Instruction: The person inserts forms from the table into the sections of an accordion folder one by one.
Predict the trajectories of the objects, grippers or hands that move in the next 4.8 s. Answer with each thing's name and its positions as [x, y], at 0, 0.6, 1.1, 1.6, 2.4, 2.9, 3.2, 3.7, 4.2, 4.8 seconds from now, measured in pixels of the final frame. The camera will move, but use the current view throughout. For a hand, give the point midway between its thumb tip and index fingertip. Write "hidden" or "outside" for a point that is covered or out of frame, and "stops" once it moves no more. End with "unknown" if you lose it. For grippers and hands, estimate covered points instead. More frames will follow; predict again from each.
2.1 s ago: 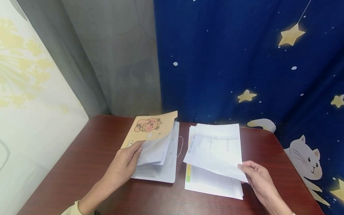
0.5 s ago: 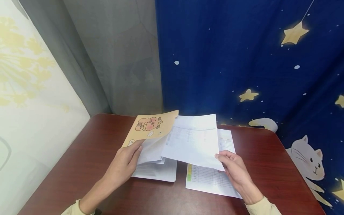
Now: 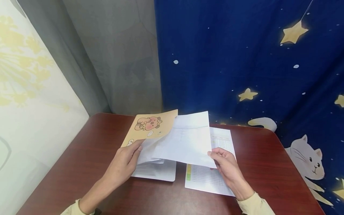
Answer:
white printed form: [185, 139] [179, 137] [177, 138] [171, 138] [164, 142] [160, 143] [158, 144] [156, 145] [153, 146] [152, 147]
right hand: [206, 154] [198, 152] [196, 151] [190, 150] [177, 150] [170, 149] [167, 148] [165, 149] [161, 149] [159, 150]

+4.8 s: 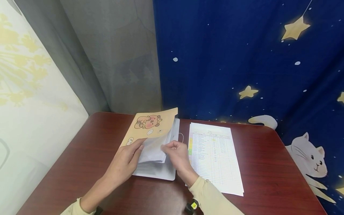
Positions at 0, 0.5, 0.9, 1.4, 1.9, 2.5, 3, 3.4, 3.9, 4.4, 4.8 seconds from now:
right hand: [159, 149] [161, 148] [169, 154] [191, 161] [209, 164] [231, 166] [234, 170] [236, 169] [236, 169] [237, 167] [237, 166]

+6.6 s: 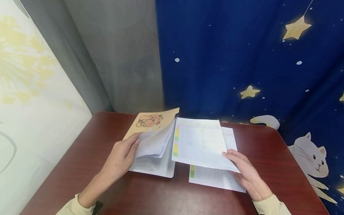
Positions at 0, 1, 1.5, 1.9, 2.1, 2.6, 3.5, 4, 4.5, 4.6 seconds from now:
form with yellow-green margin: [202, 142] [191, 138] [188, 138] [184, 138] [181, 137] [180, 138] [174, 136] [169, 137] [166, 138] [165, 138]
right hand: [220, 154] [209, 149] [206, 149] [203, 149] [200, 148] [198, 147] [193, 146] [187, 145] [182, 145] [181, 145]

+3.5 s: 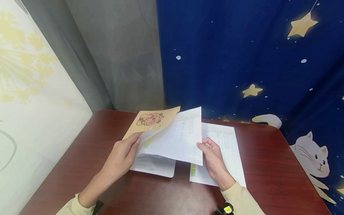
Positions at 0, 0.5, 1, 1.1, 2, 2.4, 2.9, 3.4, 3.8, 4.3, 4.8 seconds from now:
form with yellow-green margin: [175, 136] [170, 136] [167, 137] [166, 137] [161, 138] [159, 139] [157, 140] [157, 141] [154, 142] stops
right hand: [194, 145] [188, 144] [183, 145] [182, 144] [172, 141] [169, 141] [166, 140] [167, 139] [163, 139] stops

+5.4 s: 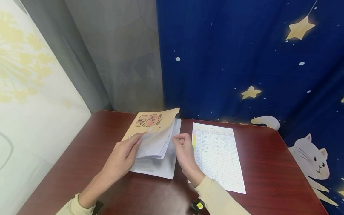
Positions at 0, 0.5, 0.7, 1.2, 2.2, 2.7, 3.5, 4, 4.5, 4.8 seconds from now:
right hand: [171, 137] [188, 151] [197, 159] [219, 167] [233, 170] [234, 169] [235, 167] stops

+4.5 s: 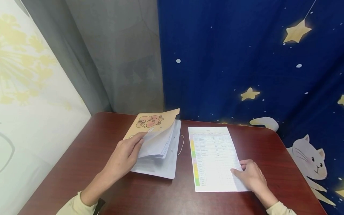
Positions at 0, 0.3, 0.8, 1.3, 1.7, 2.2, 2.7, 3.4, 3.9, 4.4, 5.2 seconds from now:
form with yellow-green margin: [216, 157] [217, 157] [217, 159] [218, 158] [218, 159] [218, 151] [222, 145] [214, 143] [203, 139] [200, 139] [195, 140]
right hand: [235, 167] [236, 167] [237, 167] [239, 166] [237, 167] [235, 165] [238, 162] [229, 158] [219, 156] [214, 154] [208, 155]

